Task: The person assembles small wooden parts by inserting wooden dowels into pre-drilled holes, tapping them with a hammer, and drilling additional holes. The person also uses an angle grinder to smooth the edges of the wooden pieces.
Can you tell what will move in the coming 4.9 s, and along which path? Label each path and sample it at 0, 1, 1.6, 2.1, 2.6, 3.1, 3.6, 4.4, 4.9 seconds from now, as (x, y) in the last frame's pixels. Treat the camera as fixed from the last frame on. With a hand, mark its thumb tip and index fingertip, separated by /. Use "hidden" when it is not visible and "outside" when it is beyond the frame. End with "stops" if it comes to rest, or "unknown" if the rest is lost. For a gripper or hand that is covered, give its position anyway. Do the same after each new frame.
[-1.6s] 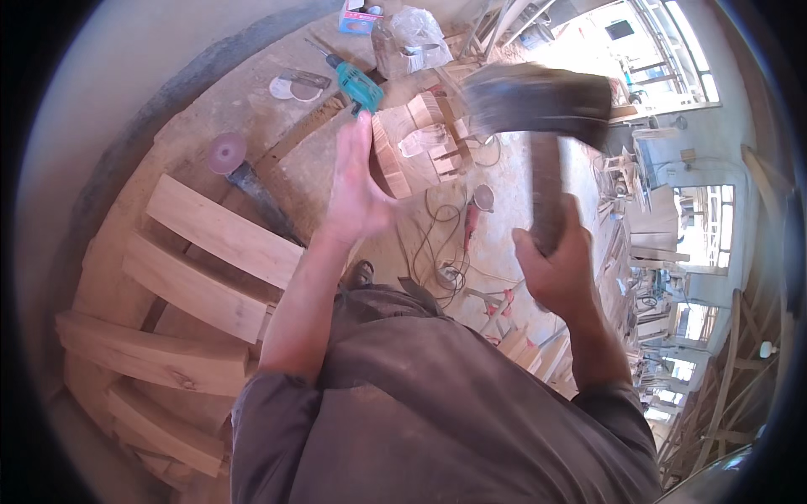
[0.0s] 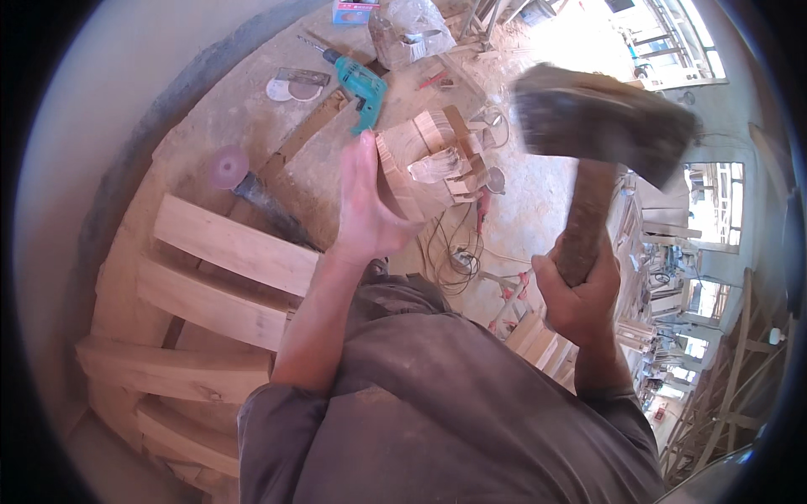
wooden-handled hammer: (595, 174) (573, 195) (487, 196) (434, 123) (415, 134) stops
curved wooden block with protruding pegs: (426, 164) (412, 174) (428, 156) (476, 134) (502, 139) (441, 155) (431, 115) (441, 107) (428, 200)
left hand: (424, 203)/(371, 127) (421, 212)/(361, 135) (406, 223)/(332, 148) (408, 210)/(361, 183) (447, 218)/(303, 217) (448, 190)/(331, 191) (408, 177)/(365, 130) (424, 166)/(386, 122) (424, 196)/(405, 163)
right hand: (537, 253)/(553, 235) (522, 274)/(537, 253) (473, 217)/(475, 214) (415, 117)/(414, 122) (389, 184)/(384, 180) (404, 198)/(389, 136) (423, 186)/(403, 157) (437, 158)/(414, 131) (442, 164)/(401, 145)

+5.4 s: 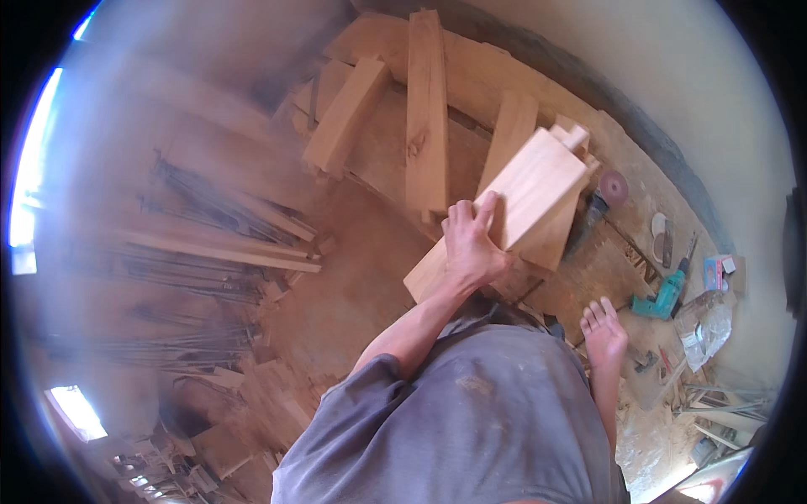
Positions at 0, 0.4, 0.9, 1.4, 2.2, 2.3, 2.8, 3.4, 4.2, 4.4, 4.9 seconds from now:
curved wooden block with protruding pegs: (502, 214) (383, 135) (378, 142) (387, 121) stops
curved wooden block with dark cracks: (555, 227) (555, 227) (555, 227) (555, 227) (540, 195) (540, 198) (553, 179) (575, 162) (603, 209) (621, 246) (608, 248)
left hand: (506, 250)/(495, 194) (395, 154)/(367, 129) (381, 155)/(362, 135) (543, 199)/(532, 166) (576, 163)/(545, 123) (575, 158)/(548, 130) (572, 125)/(563, 127) (568, 127)/(585, 142) (605, 216)/(599, 191) (623, 255)/(611, 216) (604, 272)/(599, 227)
right hand: (610, 320)/(602, 299) (569, 315)/(570, 304) (551, 295)/(555, 291) (522, 290)/(524, 280) (526, 270)/(525, 270) (528, 270)/(528, 269) (566, 237)/(568, 237) (587, 199)/(587, 204) (562, 283)/(558, 280) (568, 306)/(563, 300) (631, 395)/(627, 393)

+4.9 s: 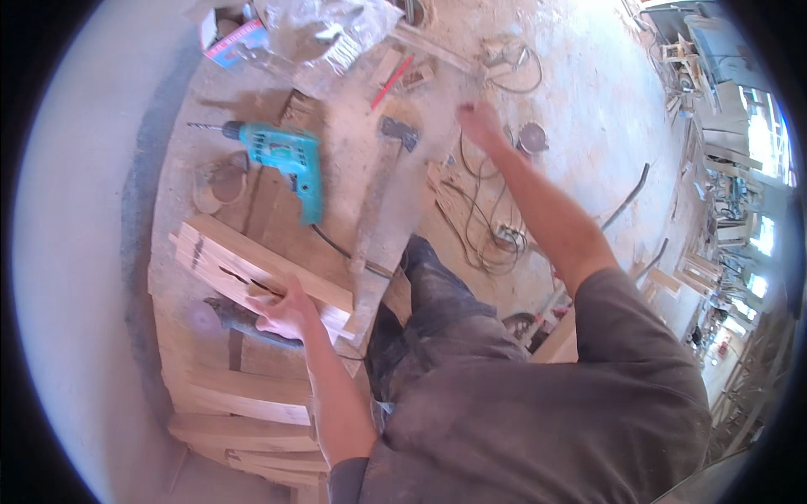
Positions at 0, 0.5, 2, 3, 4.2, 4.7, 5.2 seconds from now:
curved wooden block with dark cracks: (262, 275) (264, 276) (279, 291) (280, 292) (269, 295) stops
small tapered wooden peg: hidden (433, 183) (357, 304) (363, 309) (320, 311) stops
gray angle grinder with sanding disc: (246, 321) (246, 321) (246, 321) (246, 321) (305, 387) (421, 353) (429, 331)
left hand: (289, 277)/(247, 302) (289, 276)/(246, 304) (290, 265)/(239, 274) (289, 265)/(239, 276) (338, 403)/(327, 357) (443, 338)/(442, 307) (421, 306)/(444, 290)
right hand: (459, 112)/(457, 114) (423, 198)/(440, 188) (362, 313)/(361, 295) (367, 316)/(368, 302) (358, 411)/(338, 373) (454, 360)/(433, 329) (454, 355)/(439, 334)

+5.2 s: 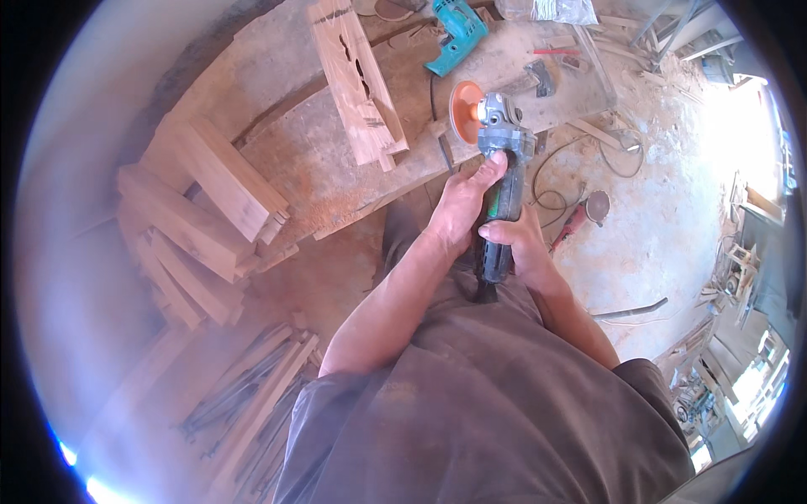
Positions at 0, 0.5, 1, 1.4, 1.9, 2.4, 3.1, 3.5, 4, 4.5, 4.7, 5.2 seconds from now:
small tapered wooden peg: (382, 129) (383, 112) (397, 122) (393, 126) (391, 129) (399, 124) (395, 126) (393, 129) (398, 124) (382, 120) (388, 123) (388, 126)
gray angle grinder with sanding disc: (499, 170) (518, 168) (483, 150) (455, 150) (448, 150) (463, 144) (447, 148) (444, 150) (486, 142) (488, 149) (479, 146) (445, 148)
left hand: (498, 158)/(509, 180) (396, 140)/(374, 128) (386, 140)/(378, 126) (389, 143)/(380, 128) (390, 143)/(382, 130) (391, 144)/(382, 131) (390, 143)/(383, 131) (390, 143)/(382, 131) (387, 143)/(378, 124) (374, 145)/(366, 125) (373, 145)/(369, 130) (380, 145)/(373, 133)
right hand: (488, 227)/(480, 209) (513, 215)/(506, 208) (490, 201)/(491, 191) (468, 204)/(474, 185) (464, 205)/(476, 187) (475, 200)/(481, 185) (462, 200)/(467, 178) (460, 200)/(468, 180) (488, 187)/(495, 179) (491, 195)/(498, 188) (483, 195)/(491, 185) (459, 199)/(465, 182)

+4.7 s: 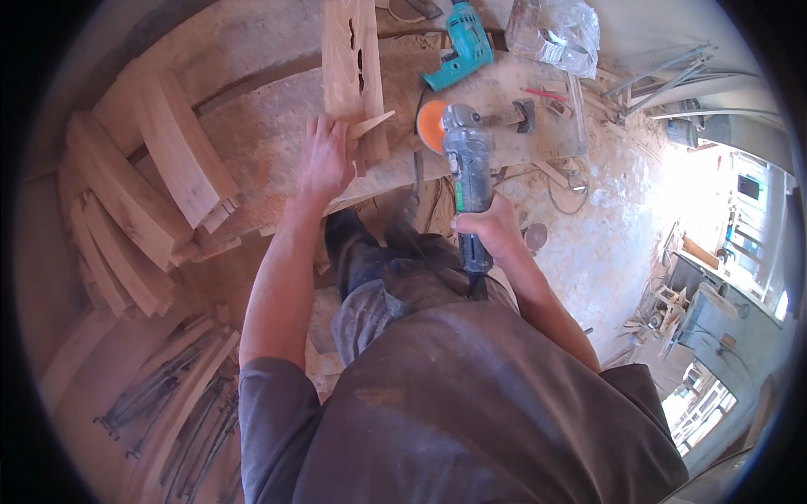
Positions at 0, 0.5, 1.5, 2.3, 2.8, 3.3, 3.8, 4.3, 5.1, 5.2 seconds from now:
small tapered wooden peg: (368, 125) (367, 129) (370, 125) (365, 130) (373, 124) (371, 122) (369, 120) (373, 123) (377, 212) (376, 206)
gray angle grinder with sanding disc: (469, 174) (437, 169) (445, 167) (430, 166) (476, 162) (390, 162) (280, 176) (247, 130) (233, 134) (233, 134)
left hand: (347, 145)/(346, 128) (354, 146)/(349, 132) (355, 146)/(350, 131) (356, 146)/(349, 134) (358, 145)/(351, 124) (361, 163)/(395, 165) (270, 165)/(310, 157) (265, 121)/(255, 130) (292, 122)/(257, 108) (335, 112)/(303, 83)
right hand: (455, 221)/(464, 211) (434, 222)/(439, 204) (440, 219)/(448, 200) (431, 218)/(443, 196) (460, 201)/(468, 192) (390, 218)/(383, 198) (304, 203)/(316, 204) (365, 132)/(378, 136) (374, 203)/(363, 204) (372, 199)/(363, 197)

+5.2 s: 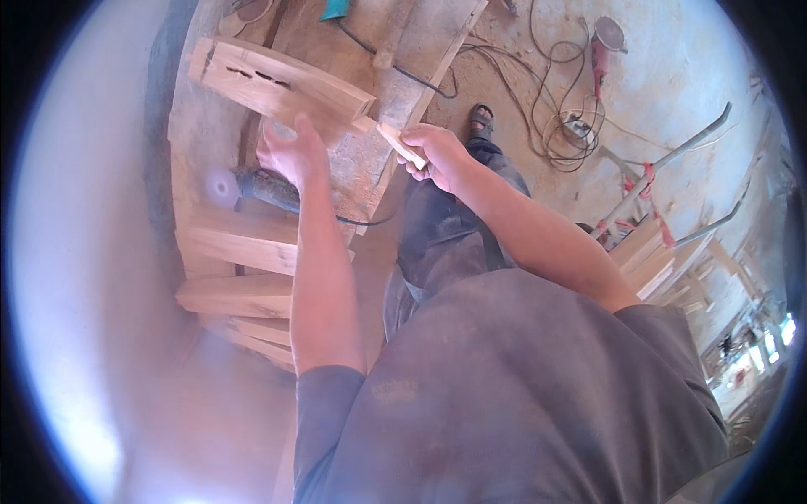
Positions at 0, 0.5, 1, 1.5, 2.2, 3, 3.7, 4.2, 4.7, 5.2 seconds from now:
curved wooden block with dark cracks: (282, 88) (281, 89) (282, 87) (279, 91) (274, 120) (277, 125) (278, 120) (272, 124) (268, 130) (268, 130)
small tapered wooden peg: (401, 146) (390, 125) (374, 112) (382, 121) (370, 151) (372, 164) (364, 158) (477, 138) (591, 2) outside
left hand: (304, 117)/(265, 128) (298, 64)/(255, 69) (299, 67)/(256, 75) (298, 67)/(247, 82) (264, 118)/(265, 114) (276, 98)/(239, 139) (280, 92)/(241, 134) (278, 105)/(242, 135) (572, 26)/(569, 30) outside
right hand: (403, 139)/(397, 143) (386, 130)/(386, 117) (372, 113)/(373, 102) (388, 109)/(378, 124) (371, 152)/(369, 153) (380, 175)/(381, 157) (370, 168)/(371, 157) (464, 154)/(471, 147) (577, 24)/(582, 23) (555, 48)/(554, 43)

